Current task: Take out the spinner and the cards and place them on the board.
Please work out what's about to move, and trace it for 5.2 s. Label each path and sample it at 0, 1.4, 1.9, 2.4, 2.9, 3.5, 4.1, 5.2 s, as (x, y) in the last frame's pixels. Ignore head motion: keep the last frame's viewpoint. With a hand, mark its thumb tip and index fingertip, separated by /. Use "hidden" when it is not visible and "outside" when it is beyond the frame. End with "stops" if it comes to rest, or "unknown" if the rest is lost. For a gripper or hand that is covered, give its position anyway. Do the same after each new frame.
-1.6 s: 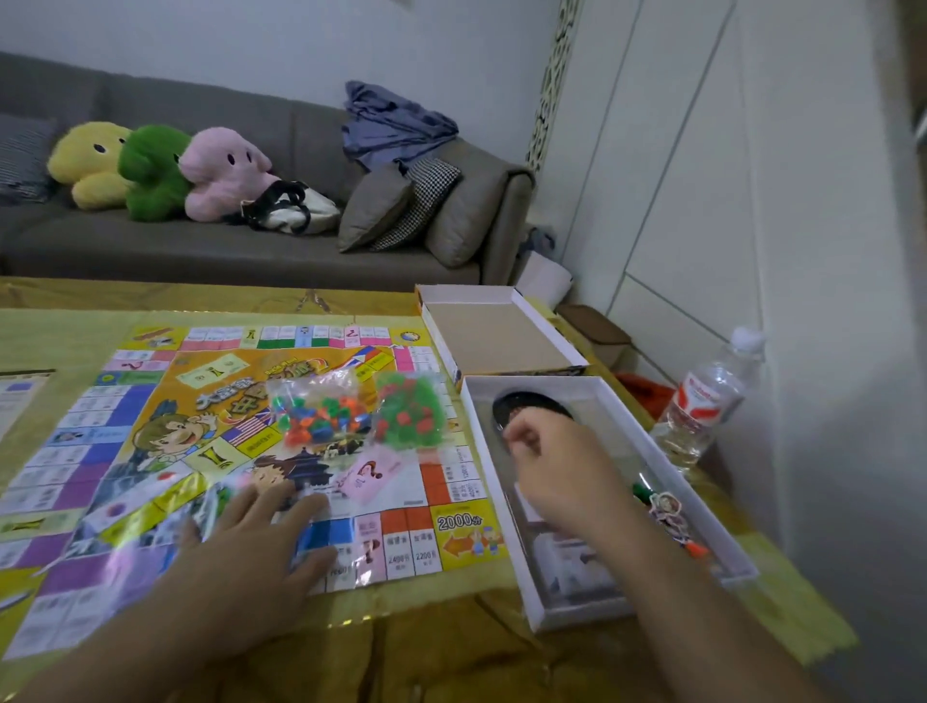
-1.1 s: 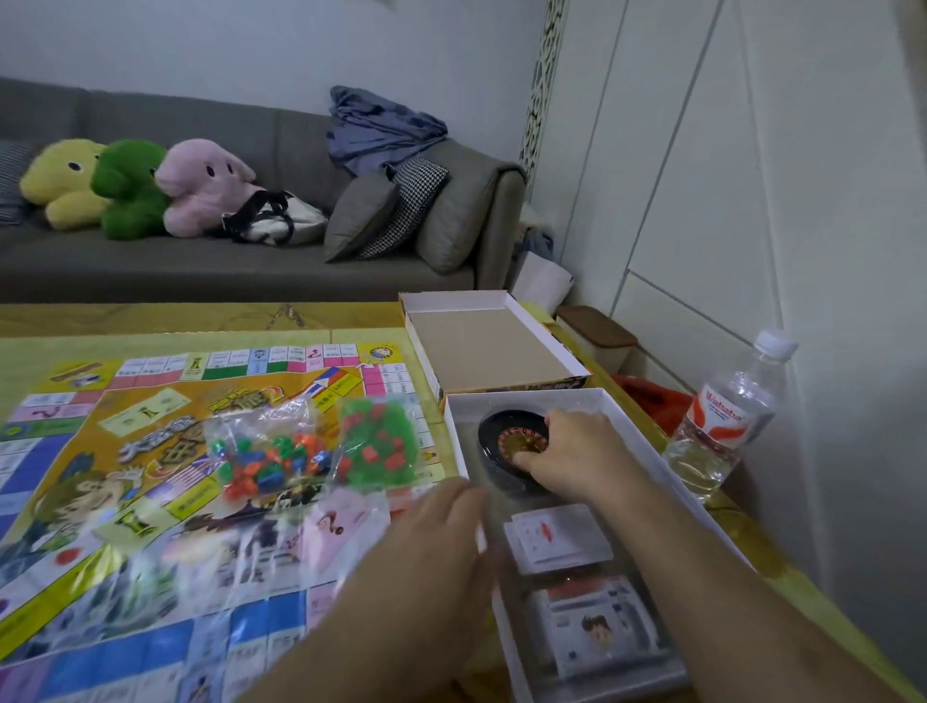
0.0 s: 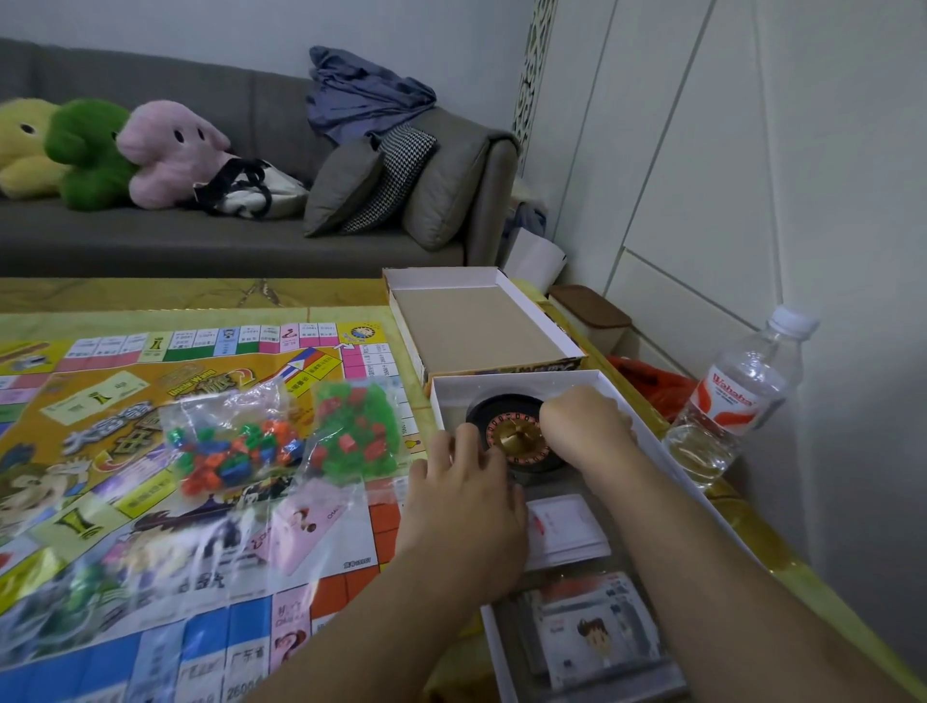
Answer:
black roulette spinner: (516, 436) (517, 434) (515, 434) (516, 433) (513, 433) (523, 426) (438, 444) outside
left hand: (524, 480)/(498, 466) (524, 476)/(499, 469) (525, 478)/(502, 468) (525, 477)/(499, 470) (524, 475)/(501, 469) (528, 472)/(504, 436) (401, 435)/(405, 443) outside
right hand: (559, 411)/(558, 424) (563, 426)/(559, 427) (560, 422)/(546, 415) (562, 420)/(554, 406) (554, 417)/(540, 396) (580, 412)/(562, 383) (503, 422)/(481, 401) (291, 577)/(259, 563)

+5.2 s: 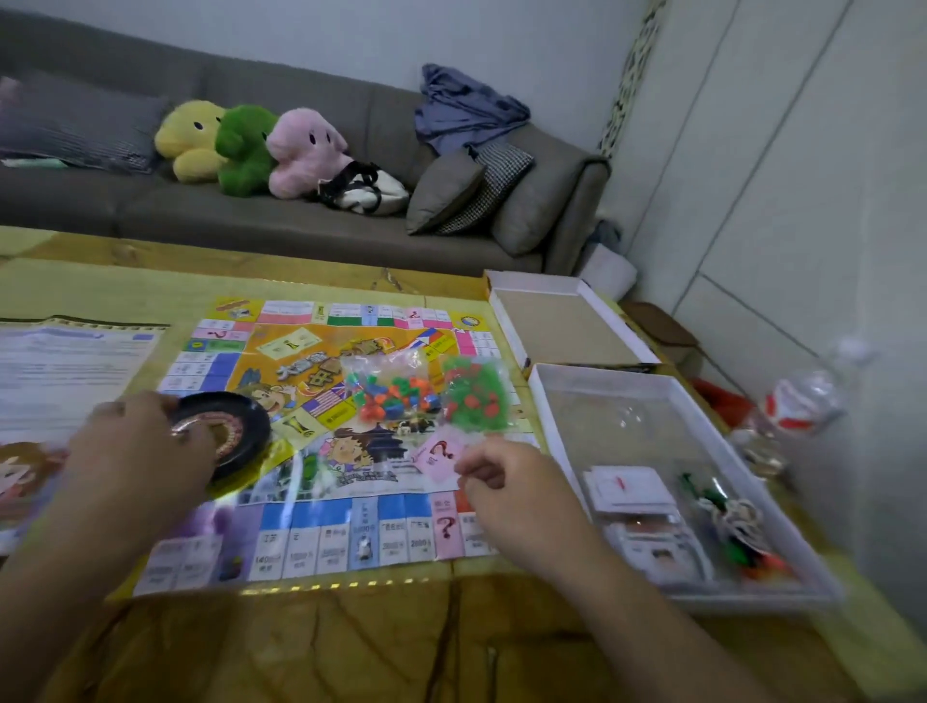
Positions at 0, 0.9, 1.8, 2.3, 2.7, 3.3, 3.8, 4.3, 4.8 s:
black roulette spinner: (220, 435) (278, 442) stops
stack of white cards with red print: (629, 490) (616, 490) (620, 475) (629, 432) (576, 476) (582, 478) stops
left hand: (199, 433)/(167, 424) (650, 529)/(646, 508) (648, 533)/(643, 513) (667, 441)/(649, 445) (578, 465)/(591, 464) (581, 462)/(580, 458) stops
right hand: (468, 474)/(448, 461) (643, 511)/(624, 466) (640, 481)/(619, 462) (645, 447)/(646, 450) (645, 473)/(620, 456) (632, 521)/(613, 484) (630, 511)/(614, 487) (636, 518)/(618, 487) (637, 520)/(621, 499)

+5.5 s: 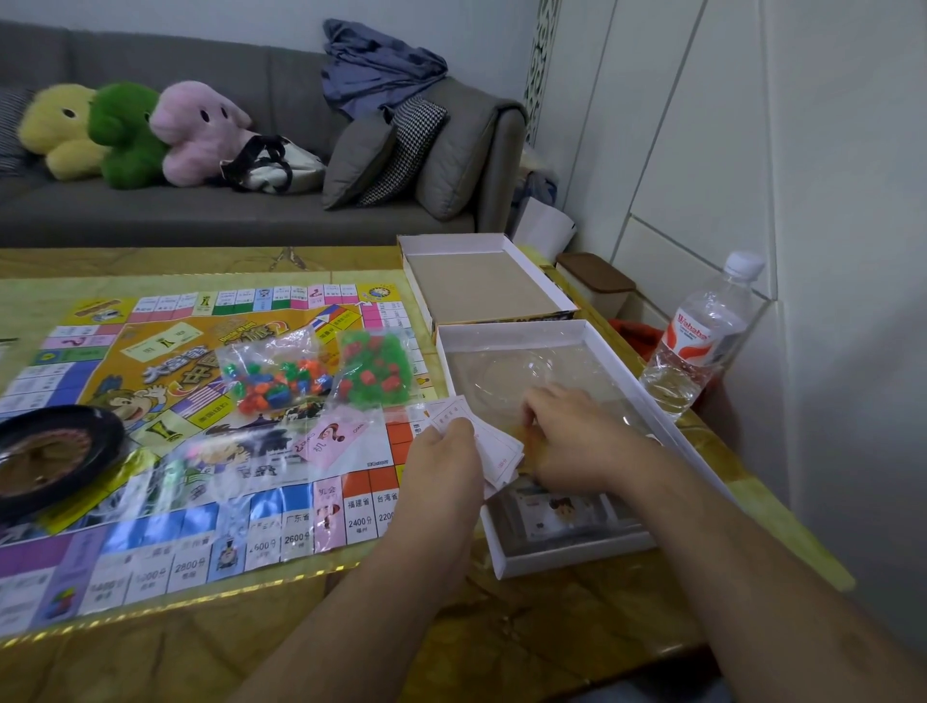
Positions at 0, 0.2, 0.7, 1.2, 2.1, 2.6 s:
stack of white cards with red print: (481, 444) (482, 442) (495, 404) (487, 410) (478, 440) (464, 452)
left hand: (461, 421)/(462, 419) (462, 422)/(466, 420) (482, 380)/(461, 382) (470, 398)/(429, 369) (487, 428)/(486, 423) (474, 430)/(477, 424)
right hand: (530, 472)/(521, 431) (537, 447)/(529, 429) (511, 411)/(493, 401) (509, 401)/(481, 403) (457, 506)/(443, 408) (564, 441)/(524, 405)

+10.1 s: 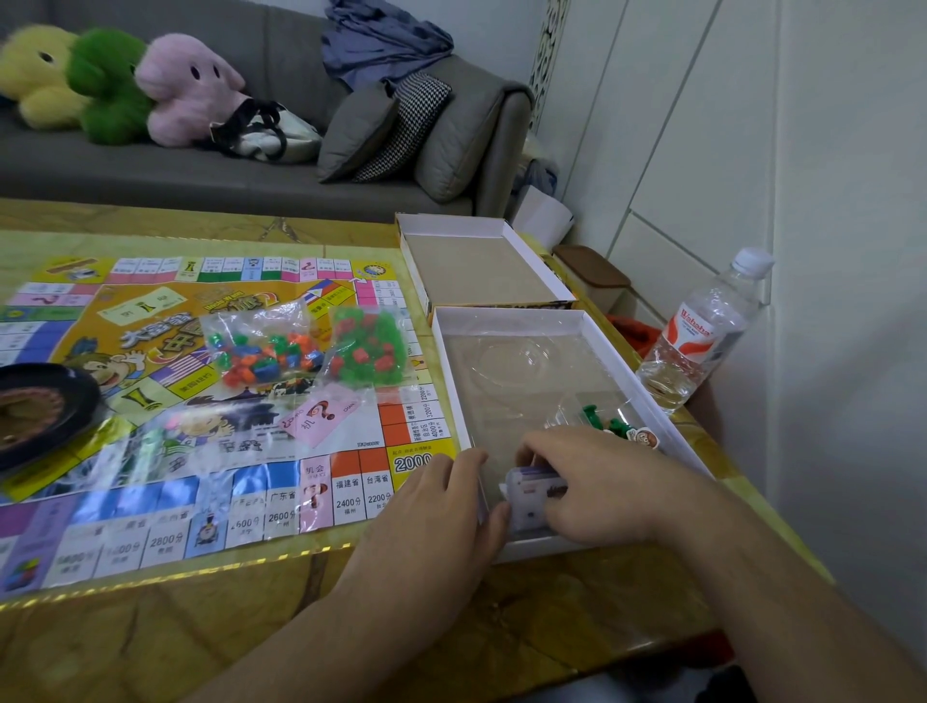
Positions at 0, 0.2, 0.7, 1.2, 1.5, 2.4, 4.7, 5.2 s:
stack of cartoon-face money cards: (532, 497) (534, 497) (478, 424) (455, 481) (458, 487) (459, 478) (230, 503) (226, 500)
left hand: (519, 491)/(497, 424) (519, 491)/(497, 424) (487, 418)/(502, 415) (446, 435)/(456, 434) (454, 441)/(462, 439) (448, 436)/(461, 432) unknown
right hand: (544, 512)/(523, 482) (545, 502)/(528, 485) (483, 422)/(458, 403) (571, 488)/(532, 485) (558, 496)/(525, 485) (553, 481)/(546, 485) (24, 633)/(43, 377) outside/(69, 463)

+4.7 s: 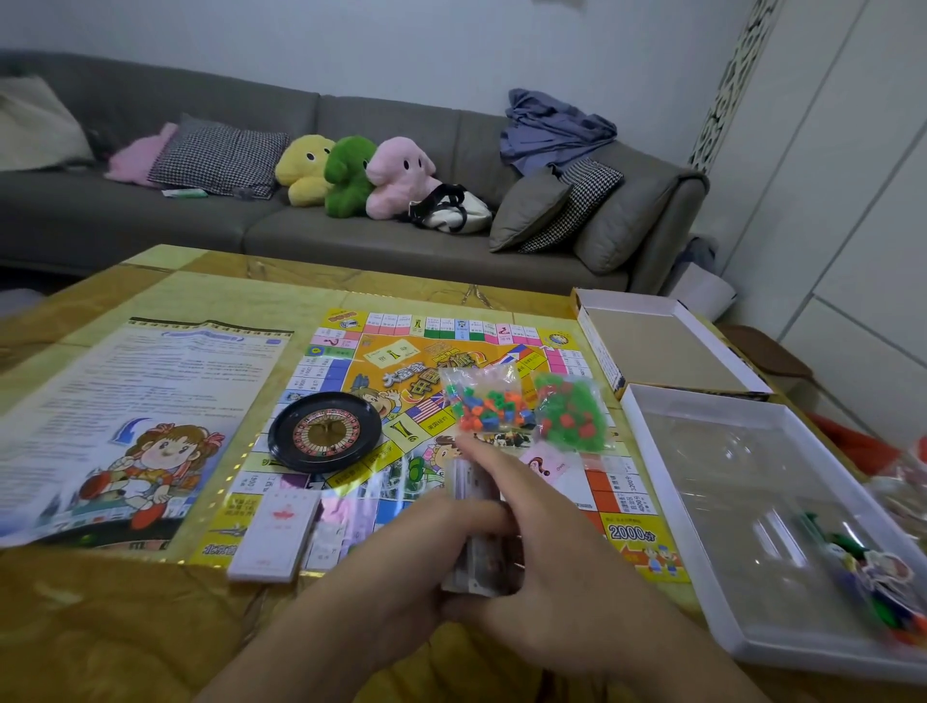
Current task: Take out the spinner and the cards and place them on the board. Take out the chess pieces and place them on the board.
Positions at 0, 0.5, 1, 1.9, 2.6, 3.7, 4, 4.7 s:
stack of cartoon-face money cards: (478, 533) (470, 530) (479, 488) (312, 514) stops
handful of colorful character game pieces: (886, 583) (886, 583) (886, 583) (886, 583) (849, 557) (789, 538) (704, 526) (617, 544)
right hand: (436, 605)/(454, 424) (421, 608)/(456, 486) (426, 547)/(477, 496) (548, 544)/(545, 535) (824, 573)/(837, 541) (803, 540)/(805, 499) (915, 522)/(903, 506) (644, 528)/(646, 518)

